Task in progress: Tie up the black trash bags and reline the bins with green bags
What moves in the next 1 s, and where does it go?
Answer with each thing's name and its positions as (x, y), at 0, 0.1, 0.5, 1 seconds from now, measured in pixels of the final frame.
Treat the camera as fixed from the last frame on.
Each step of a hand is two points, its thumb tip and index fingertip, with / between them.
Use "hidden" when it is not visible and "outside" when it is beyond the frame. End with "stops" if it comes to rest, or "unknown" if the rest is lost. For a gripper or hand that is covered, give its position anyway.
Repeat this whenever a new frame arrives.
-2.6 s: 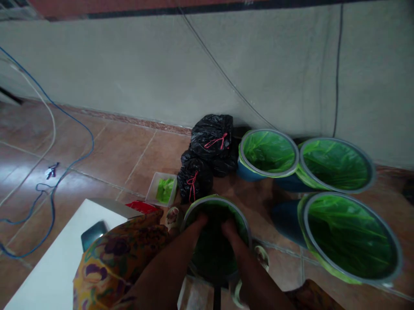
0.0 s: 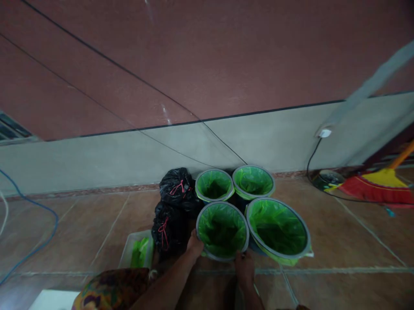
left hand: (206, 241)/(199, 230) (207, 242)/(196, 230) (193, 292)/(194, 275) outside

